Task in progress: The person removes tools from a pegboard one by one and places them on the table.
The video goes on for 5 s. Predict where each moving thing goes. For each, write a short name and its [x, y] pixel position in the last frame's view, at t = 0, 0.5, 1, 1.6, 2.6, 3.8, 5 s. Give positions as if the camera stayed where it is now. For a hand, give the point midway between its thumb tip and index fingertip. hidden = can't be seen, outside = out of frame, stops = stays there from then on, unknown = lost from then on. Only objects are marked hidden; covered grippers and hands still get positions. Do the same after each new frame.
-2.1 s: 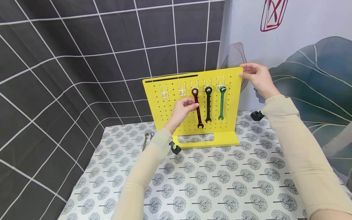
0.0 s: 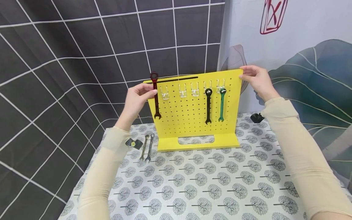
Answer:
red combination wrench: [156, 97] [136, 96] [131, 101] [129, 114] [136, 136] [138, 142] [140, 143]
left hand: [158, 89] [137, 88] [132, 93] [130, 107] [137, 129] [141, 136] [142, 138]

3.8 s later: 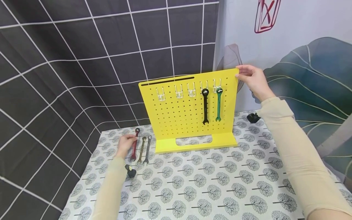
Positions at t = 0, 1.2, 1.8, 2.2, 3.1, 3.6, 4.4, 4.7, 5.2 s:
left hand: [137, 138] [139, 140] [139, 141] [139, 141] [140, 130] [150, 124] [159, 119] [167, 118] [180, 117]

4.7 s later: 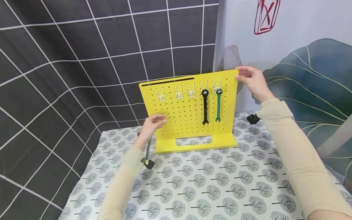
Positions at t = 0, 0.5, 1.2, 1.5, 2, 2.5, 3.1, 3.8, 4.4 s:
left hand: [167, 119] [180, 117] [190, 117] [191, 118] [193, 116] [196, 112] [205, 107] [210, 108] [209, 111]

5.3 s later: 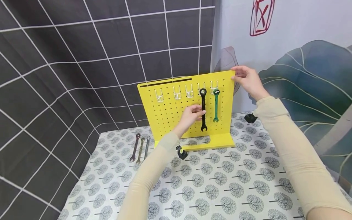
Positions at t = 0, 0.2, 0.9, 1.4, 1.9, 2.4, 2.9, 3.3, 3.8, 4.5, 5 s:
black combination wrench: [203, 110] [204, 110] [204, 112] [205, 114] [198, 113] [182, 112] [165, 111] [150, 115] [130, 116] [121, 123] [118, 130]
left hand: [207, 109] [208, 109] [208, 111] [209, 114] [202, 112] [186, 112] [168, 111] [154, 115] [133, 116] [124, 122] [119, 127]

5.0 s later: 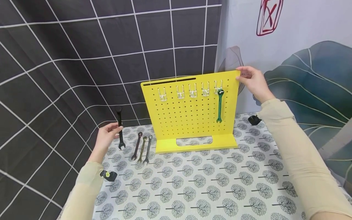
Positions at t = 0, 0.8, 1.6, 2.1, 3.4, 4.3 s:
black combination wrench: [120, 128] [124, 137] [128, 144] [129, 147] stops
left hand: [122, 126] [125, 134] [129, 141] [130, 145] [130, 148] [129, 148]

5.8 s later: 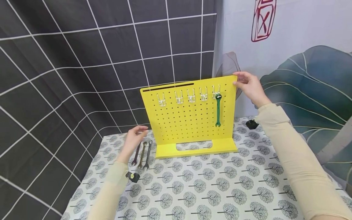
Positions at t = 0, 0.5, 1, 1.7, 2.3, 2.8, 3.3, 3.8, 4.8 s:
left hand: [149, 130] [158, 130] [167, 130] [184, 127] [197, 124] [204, 119] [212, 113] [216, 109] [221, 109]

